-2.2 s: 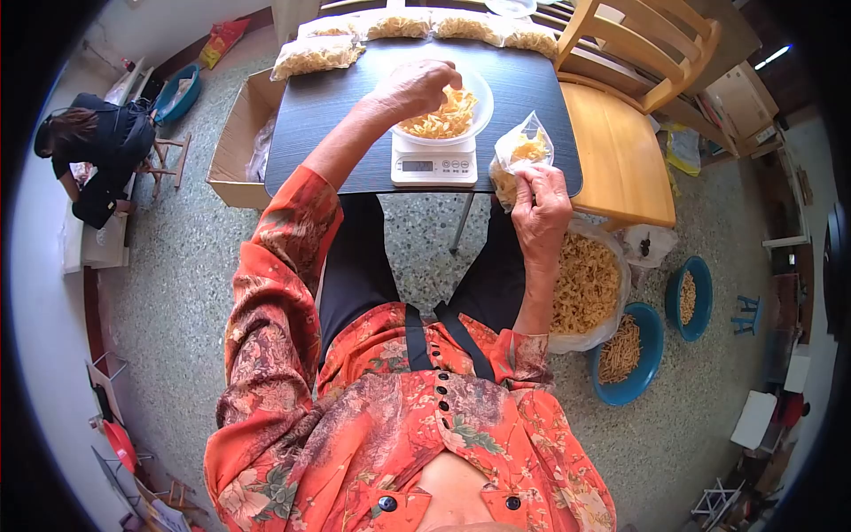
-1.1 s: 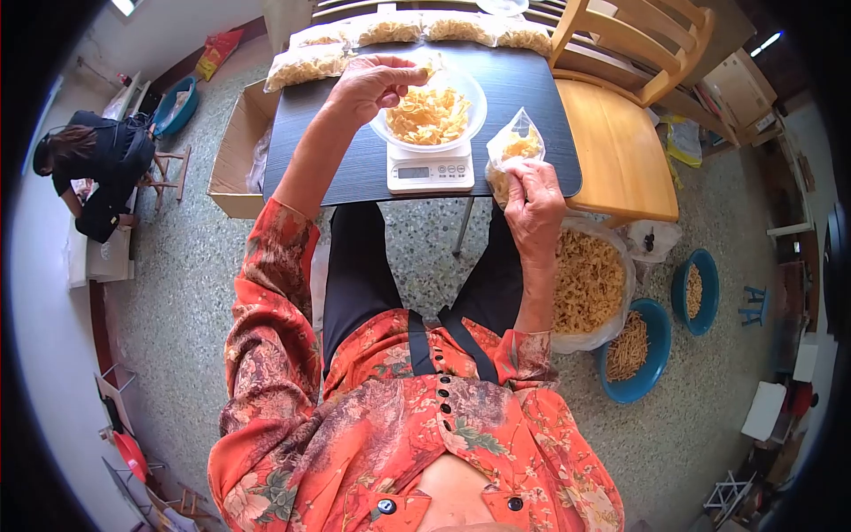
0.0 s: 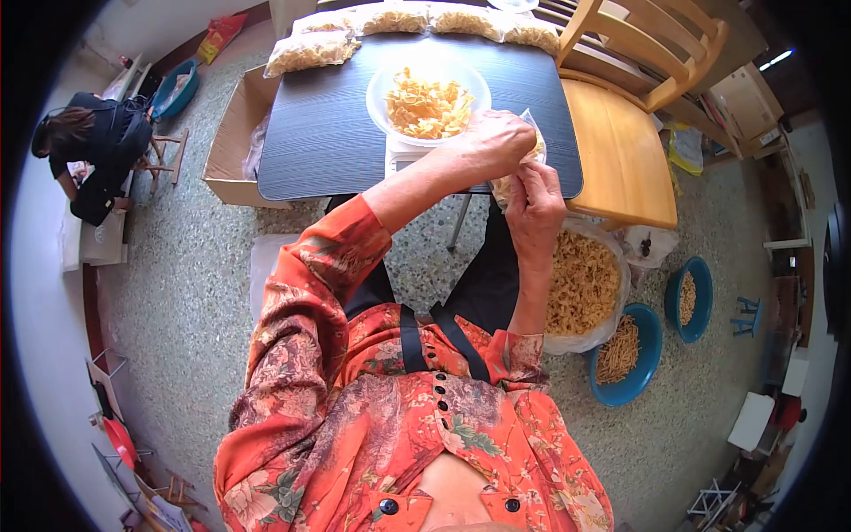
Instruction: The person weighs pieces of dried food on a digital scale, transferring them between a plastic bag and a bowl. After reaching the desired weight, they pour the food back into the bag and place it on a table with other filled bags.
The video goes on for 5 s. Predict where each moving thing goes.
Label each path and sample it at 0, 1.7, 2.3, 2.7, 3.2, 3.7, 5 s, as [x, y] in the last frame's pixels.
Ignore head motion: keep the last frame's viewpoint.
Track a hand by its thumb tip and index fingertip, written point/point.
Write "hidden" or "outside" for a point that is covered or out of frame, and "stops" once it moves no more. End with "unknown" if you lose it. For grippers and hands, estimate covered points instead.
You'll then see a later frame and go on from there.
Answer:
left hand: [507, 155]/[513, 154] [425, 109]/[427, 106] [492, 116]/[488, 113] [515, 160]/[514, 159] [509, 150]/[515, 143] [409, 97]/[410, 87] [511, 131]/[505, 130]

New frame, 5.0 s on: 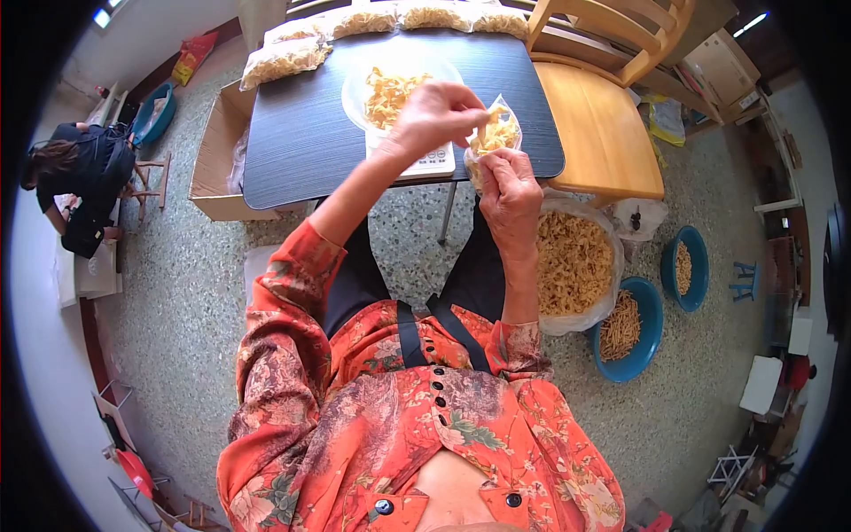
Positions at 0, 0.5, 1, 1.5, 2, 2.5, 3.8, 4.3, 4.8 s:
piece of yellow dried food: [487, 121] [499, 133] hidden hidden hidden hidden hidden hidden hidden
left hand: [485, 115]/[479, 115] [497, 134]/[493, 121] [484, 136]/[485, 131] [405, 80]/[417, 75] [397, 81]/[402, 81] [396, 74]/[393, 72] [478, 155]/[502, 152] [453, 97]/[460, 95] [429, 123]/[424, 101]

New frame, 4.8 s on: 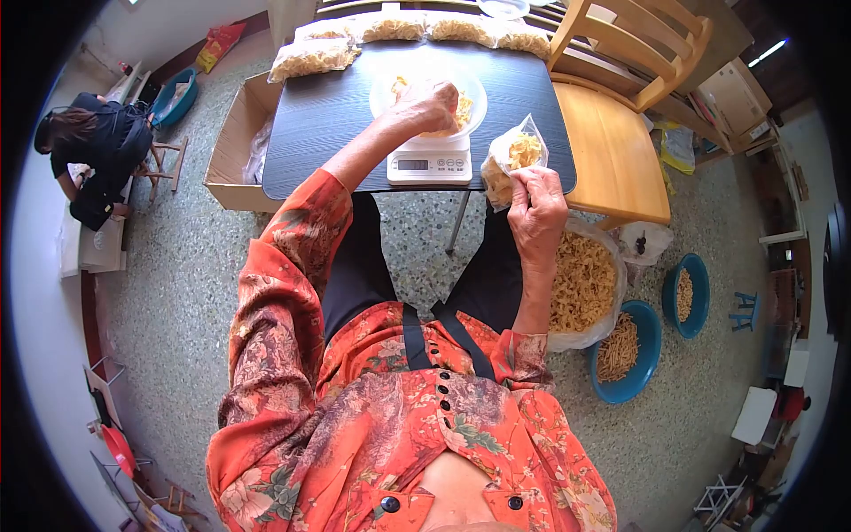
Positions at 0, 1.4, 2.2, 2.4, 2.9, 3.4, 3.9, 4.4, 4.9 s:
piece of yellow dried food: hidden hidden hidden hidden hidden hidden hidden [439, 64] [421, 41]
left hand: [453, 131]/[449, 110] [444, 80]/[437, 82] [518, 135]/[513, 134] [528, 143]/[523, 142] [514, 154]/[514, 152] [443, 93]/[444, 92] [433, 103]/[437, 100] [431, 81]/[429, 83] [424, 50]/[427, 50]

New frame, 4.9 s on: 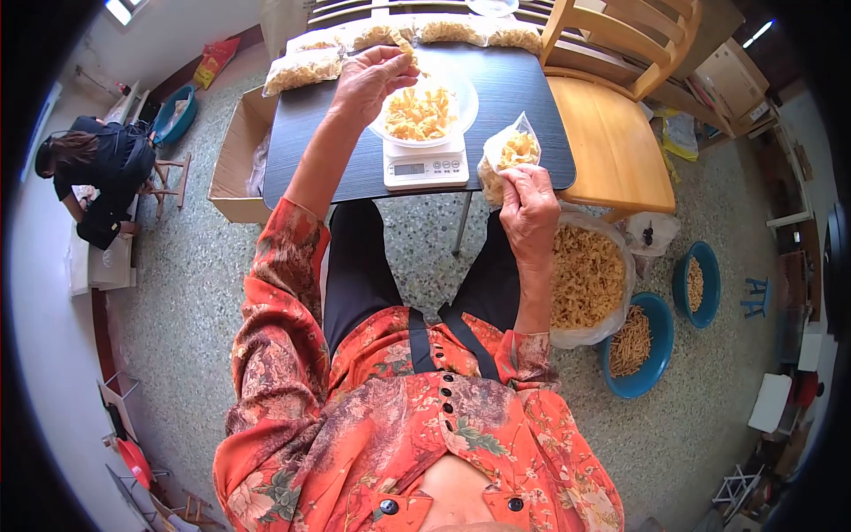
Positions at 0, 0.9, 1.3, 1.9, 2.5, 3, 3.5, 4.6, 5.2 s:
clear plastic bag of dried food: [509, 157] [519, 160] [517, 169] [543, 188] [541, 136] [549, 135] [549, 134] [520, 152] [515, 147]
piece of yellow dried food: [403, 45] [525, 146] [541, 145] hidden hidden hidden hidden hidden hidden
left hand: [407, 54]/[410, 54] [507, 153]/[506, 151] [511, 144]/[521, 141] [522, 162]/[534, 153] [523, 126]/[534, 117] [524, 166]/[547, 145] [534, 150]/[537, 140] [518, 115]/[517, 116] [415, 111]/[416, 104]
right hand: [507, 179]/[508, 171] [516, 177]/[516, 168] [529, 171]/[531, 164] [562, 180]/[571, 177] [562, 151]/[567, 149] [567, 150]/[570, 146] [567, 144]/[574, 142] [542, 150]/[548, 146] [526, 151]/[532, 143]

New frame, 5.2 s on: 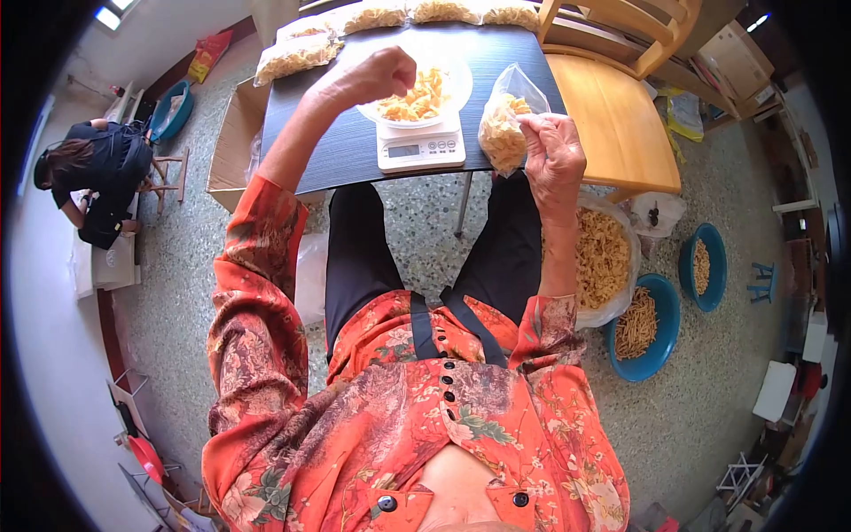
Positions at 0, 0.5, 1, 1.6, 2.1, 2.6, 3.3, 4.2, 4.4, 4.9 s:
left hand: [405, 90]/[406, 83] [401, 104]/[403, 98] [399, 44]/[403, 44] [519, 95]/[517, 86] [526, 117]/[515, 119] [413, 105]/[413, 97] [401, 60]/[402, 59] [496, 124]/[515, 119] [498, 134]/[507, 127] [405, 66]/[414, 55]

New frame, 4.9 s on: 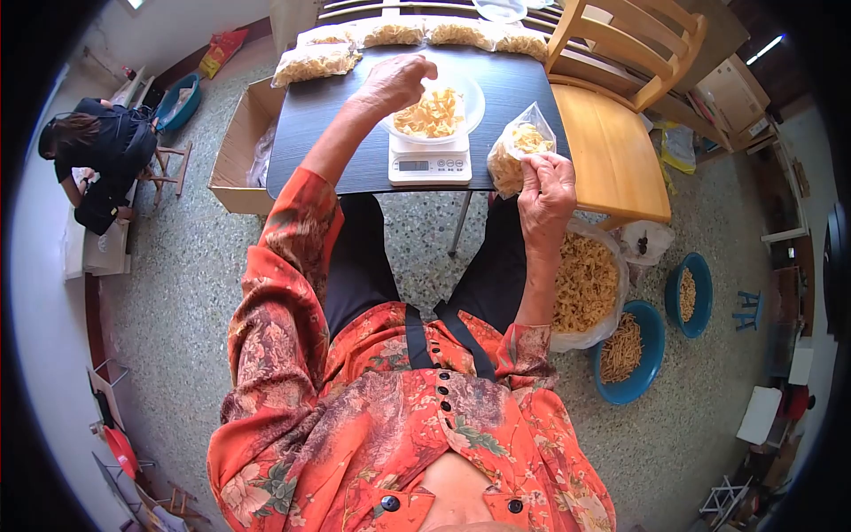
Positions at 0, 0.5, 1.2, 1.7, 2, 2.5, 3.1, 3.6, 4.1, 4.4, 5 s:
piece of yellow dried food: hidden hidden hidden hidden hidden hidden hidden [423, 63] [513, 86] hidden hidden
left hand: [423, 86]/[432, 76] [420, 88]/[419, 85] [494, 103]/[487, 98] [513, 145]/[531, 142] [502, 164]/[517, 157] [459, 102]/[464, 98] [425, 100]/[432, 96] [416, 55]/[415, 56] [505, 77]/[505, 78] [524, 128]/[529, 123] [511, 154]/[519, 156]

